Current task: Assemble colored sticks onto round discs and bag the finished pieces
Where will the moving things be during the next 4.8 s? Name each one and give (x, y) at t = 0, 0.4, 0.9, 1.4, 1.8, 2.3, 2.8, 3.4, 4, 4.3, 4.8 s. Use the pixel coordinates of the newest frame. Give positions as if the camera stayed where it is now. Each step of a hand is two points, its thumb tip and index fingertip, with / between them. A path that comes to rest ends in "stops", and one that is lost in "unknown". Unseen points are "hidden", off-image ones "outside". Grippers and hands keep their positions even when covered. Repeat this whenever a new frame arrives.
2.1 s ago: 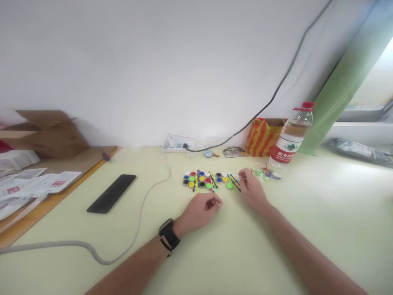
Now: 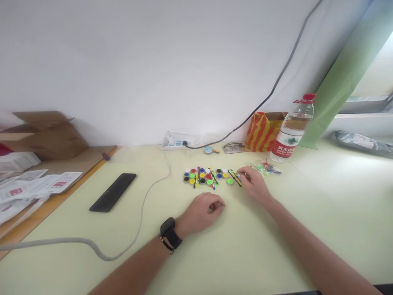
green plastic stick: (237, 175) (233, 178) (225, 184) (219, 186) (213, 188) (218, 185) (219, 185) (219, 190) (215, 184) (220, 191) (219, 189)
green round disc: (230, 181) (230, 181) (218, 185) (213, 187) (213, 187) (214, 186) (213, 187) (218, 185) stops
left hand: (223, 208)/(224, 211) (221, 201)/(223, 203) (220, 195)/(219, 186) (214, 189)/(214, 184) (218, 193)/(217, 184) (219, 191)/(219, 185) (218, 191)/(218, 187) (217, 187)/(217, 183) (215, 185)/(214, 182) (217, 187)/(218, 182) (217, 187)/(217, 182)
right hand: (242, 174)/(238, 175) (233, 184)/(231, 181) (223, 187)/(220, 187) (226, 184)/(224, 190) (222, 184)/(219, 183) (220, 186)/(218, 184) (219, 186)/(218, 187) (222, 182)/(219, 178) (222, 182)/(231, 196) (218, 187)/(225, 196) (225, 181)/(225, 166)

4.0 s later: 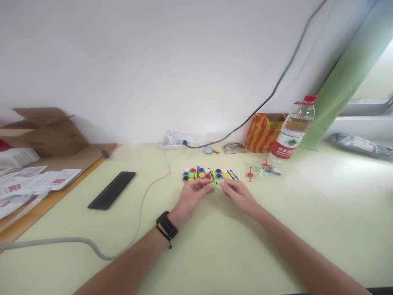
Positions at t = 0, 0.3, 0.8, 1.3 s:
green plastic stick: (214, 184) (219, 192) (218, 189) (216, 186)
right hand: (221, 182)/(230, 196) (217, 187)/(224, 196) (224, 182)/(224, 167) (220, 183)/(226, 194)

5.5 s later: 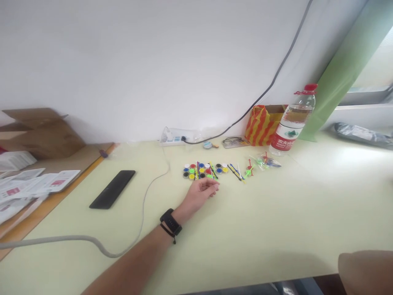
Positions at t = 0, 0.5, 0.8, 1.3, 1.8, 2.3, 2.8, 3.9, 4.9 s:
yellow plastic stick: (235, 171) (235, 171) (235, 171) (235, 171) (239, 168) (244, 163) (242, 167) (225, 191) (208, 185)
yellow round disc: (225, 170) (225, 170) (225, 170) (225, 170) (225, 170) (225, 170) (225, 170) (223, 194) (213, 183)
left hand: (221, 186)/(220, 185) (221, 186)/(220, 185) (221, 186)/(220, 185) (221, 185)/(221, 185) (222, 186)/(221, 187) (222, 186)/(221, 187) (222, 186)/(221, 187) (224, 201)/(226, 191) (218, 185)/(218, 182)

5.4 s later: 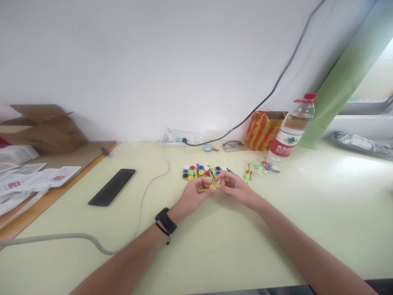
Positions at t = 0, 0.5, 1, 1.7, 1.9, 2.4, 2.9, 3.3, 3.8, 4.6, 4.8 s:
yellow plastic stick: (210, 188) (217, 189) (216, 184) (214, 183) (213, 182) (216, 188) (221, 175) (247, 167) (243, 166) stops
yellow round disc: (212, 187) (215, 184) (214, 182) (213, 182) (213, 181) (214, 184) (221, 175) (246, 167) hidden hidden hidden
left hand: (218, 190)/(215, 188) (216, 187)/(214, 182) (215, 184)/(212, 180) (214, 184)/(212, 180) (214, 184)/(212, 180) (215, 184)/(213, 181) (216, 184)/(213, 179) (216, 186)/(215, 183) (217, 188)/(216, 187) stops
right hand: (216, 186)/(217, 184) (221, 178)/(221, 176) (223, 176)/(225, 186) (224, 173)/(232, 191) (222, 175)/(231, 187) (216, 185)/(217, 183) (223, 177)/(226, 182) (248, 171)/(250, 174) (241, 176)/(239, 178) (236, 173)/(230, 170) (235, 173)/(229, 174)

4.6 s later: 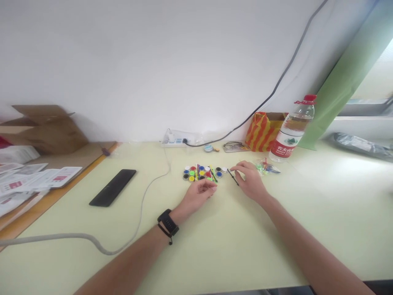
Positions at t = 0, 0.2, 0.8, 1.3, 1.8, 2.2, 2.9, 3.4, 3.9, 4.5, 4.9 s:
blue plastic stick: (234, 170) (233, 170) (227, 174) (226, 176) (228, 177) (230, 190) (224, 181) (213, 180) (211, 189) (219, 186) (224, 193)
blue round disc: (219, 174) (219, 174) (219, 174) (219, 174) (219, 174) (223, 192) (209, 190) (213, 187) (213, 187) (214, 187) (219, 187)
left hand: (219, 188)/(217, 188) (219, 189)/(218, 189) (219, 189)/(218, 189) (220, 190)/(218, 190) (219, 190)/(219, 190) (222, 199)/(221, 190) (220, 195)/(216, 189) (220, 193)/(218, 186) stops
right hand: (238, 173)/(231, 171) (236, 173)/(230, 174) (236, 183)/(228, 186) (234, 183)/(228, 185) (234, 184)/(228, 187) (235, 190)/(236, 198) (223, 185)/(221, 180) (221, 184)/(217, 180) (220, 186)/(218, 184) (219, 185)/(217, 183) (221, 182)/(219, 180)

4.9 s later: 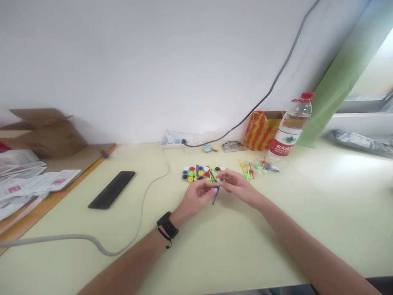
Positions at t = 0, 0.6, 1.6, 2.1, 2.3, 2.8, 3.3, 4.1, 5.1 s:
blue plastic stick: (216, 194) (215, 186) stops
left hand: (219, 192)/(218, 190) (216, 186)/(213, 182) stops
right hand: (218, 183)/(217, 180) (220, 182)/(217, 164) (219, 182)/(221, 181) (220, 180)/(216, 172) (222, 177)/(219, 163) (220, 179)/(223, 185) (218, 184)/(216, 174) (217, 183)/(222, 183) (218, 180)/(225, 189)

